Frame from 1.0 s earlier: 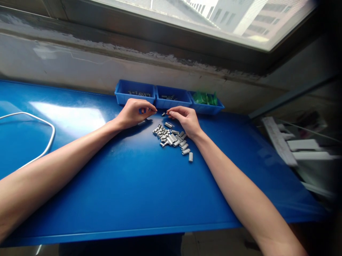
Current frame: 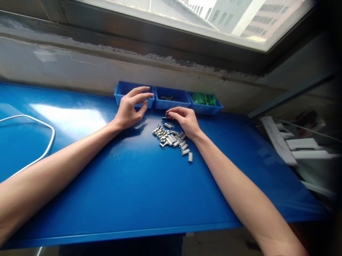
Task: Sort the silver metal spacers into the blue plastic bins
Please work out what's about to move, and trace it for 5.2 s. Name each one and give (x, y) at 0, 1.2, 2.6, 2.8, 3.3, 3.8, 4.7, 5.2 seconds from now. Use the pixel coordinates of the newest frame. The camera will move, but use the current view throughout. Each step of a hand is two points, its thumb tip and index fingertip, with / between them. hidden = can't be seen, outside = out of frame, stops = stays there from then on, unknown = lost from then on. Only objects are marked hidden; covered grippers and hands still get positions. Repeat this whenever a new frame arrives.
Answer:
small silver metal spacer: (164, 118) hidden (149, 99) hidden hidden hidden hidden hidden
left hand: (148, 102)/(155, 95) (152, 116)/(158, 113) (149, 103)/(150, 102) (143, 93)/(144, 92) (146, 107)/(151, 106) (148, 110)/(153, 111) (150, 113)/(149, 112) (142, 114)/(139, 113)

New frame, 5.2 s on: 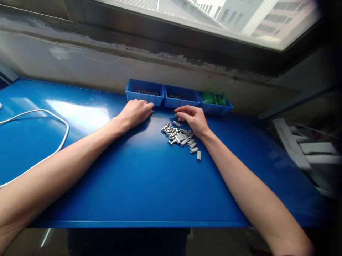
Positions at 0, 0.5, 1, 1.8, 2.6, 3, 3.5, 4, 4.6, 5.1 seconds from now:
long silver metal spacer: (176, 124) (176, 124) (176, 124) (176, 124) (176, 124) (176, 124) (174, 124) (174, 116) (188, 97) hidden
left hand: (151, 112)/(148, 111) (157, 115)/(156, 116) (152, 116)/(161, 115) (152, 113)/(152, 115) (154, 107)/(157, 106) (155, 87)/(155, 87) (162, 113)/(163, 112) (162, 114)/(164, 114) (166, 121)/(176, 119) (164, 120)/(173, 120)
right hand: (176, 113)/(175, 111) (176, 114)/(174, 112) (176, 114)/(175, 112) (176, 114)/(175, 112) (176, 113)/(175, 112) (176, 114)/(175, 112) (173, 125)/(173, 123) (174, 117)/(174, 116) (192, 97)/(190, 98) (187, 102)/(185, 98)

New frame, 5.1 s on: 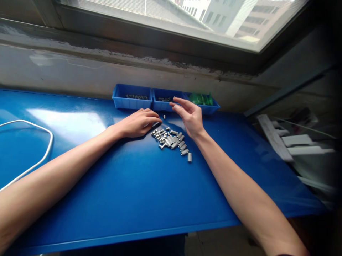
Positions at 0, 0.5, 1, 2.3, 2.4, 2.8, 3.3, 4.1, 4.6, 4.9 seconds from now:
small silver metal spacer: hidden hidden hidden (163, 129) (164, 128) (163, 125) (158, 124) (136, 95) hidden hidden
left hand: (153, 124)/(163, 123) (156, 122)/(161, 116) (154, 121)/(155, 120) (154, 118)/(155, 120) (154, 119)/(155, 120) (154, 120)/(156, 121) (156, 124)/(157, 124) (139, 93)/(135, 96) (155, 122)/(157, 122) (154, 121)/(156, 122)
right hand: (173, 105)/(172, 101) (162, 120)/(161, 117) (162, 116)/(164, 115) (165, 128)/(164, 127) (164, 127)/(164, 126) (164, 125)/(162, 123) (158, 124)/(159, 123) (165, 123)/(164, 118) (173, 128)/(170, 128) (165, 124)/(162, 120)

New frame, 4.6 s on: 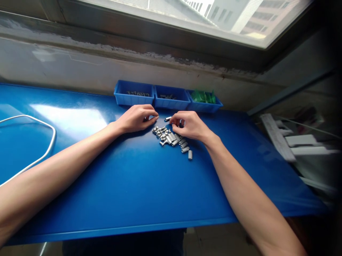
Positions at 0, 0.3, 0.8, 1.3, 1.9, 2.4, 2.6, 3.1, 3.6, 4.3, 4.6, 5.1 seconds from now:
pile of silver metal spacers: (171, 139) (171, 139) (171, 139) (171, 139) (170, 139) (166, 135) (163, 133) (159, 120) (162, 121) stops
left hand: (157, 119)/(158, 119) (156, 118)/(157, 119) (156, 117)/(157, 119) (156, 118)/(158, 118) (164, 138)/(162, 127) (161, 120)/(156, 124) (155, 110)/(149, 119) (150, 110)/(149, 113) (157, 114)/(159, 110) (160, 117)/(163, 111) (161, 117)/(164, 112) (160, 117)/(162, 116)
right hand: (174, 126)/(171, 125) (167, 122)/(164, 117) (164, 119)/(166, 117) (172, 102)/(174, 93) (166, 119)/(170, 126) (156, 140)/(158, 122) (154, 134)/(156, 125) (152, 120)/(153, 118) (163, 123)/(163, 112) (170, 110)/(165, 108) (167, 113)/(164, 109) (165, 117)/(159, 108)

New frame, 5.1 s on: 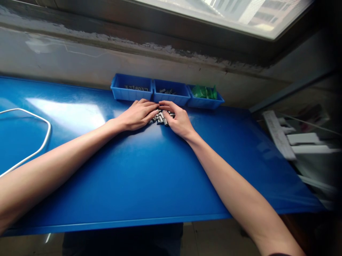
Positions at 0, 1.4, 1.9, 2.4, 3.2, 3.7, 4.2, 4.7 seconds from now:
long silver metal spacer: hidden hidden hidden hidden (172, 110) (171, 108) (172, 103) (171, 101)
left hand: (158, 112)/(161, 111) (153, 106)/(151, 107) (140, 79)/(136, 76) (155, 109)/(158, 107) (155, 110)/(157, 111) stops
right hand: (164, 112)/(158, 103) (166, 106)/(162, 108) (167, 107)/(163, 107) (177, 110)/(171, 109) (174, 111)/(170, 108) (170, 110)/(169, 105) (173, 98)/(172, 98) (172, 99)/(173, 99)

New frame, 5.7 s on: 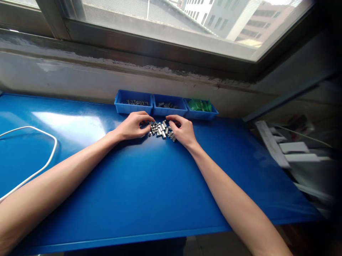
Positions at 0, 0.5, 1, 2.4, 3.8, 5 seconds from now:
left hand: (151, 126)/(156, 123) (154, 124)/(159, 120) (150, 120)/(152, 121) (149, 119)/(153, 117) (147, 123)/(150, 120) (152, 123)/(147, 122)
right hand: (171, 121)/(165, 117) (168, 123)/(161, 116) (166, 124)/(163, 121) (170, 115)/(170, 110) (168, 119)/(167, 116) (168, 119)/(167, 117)

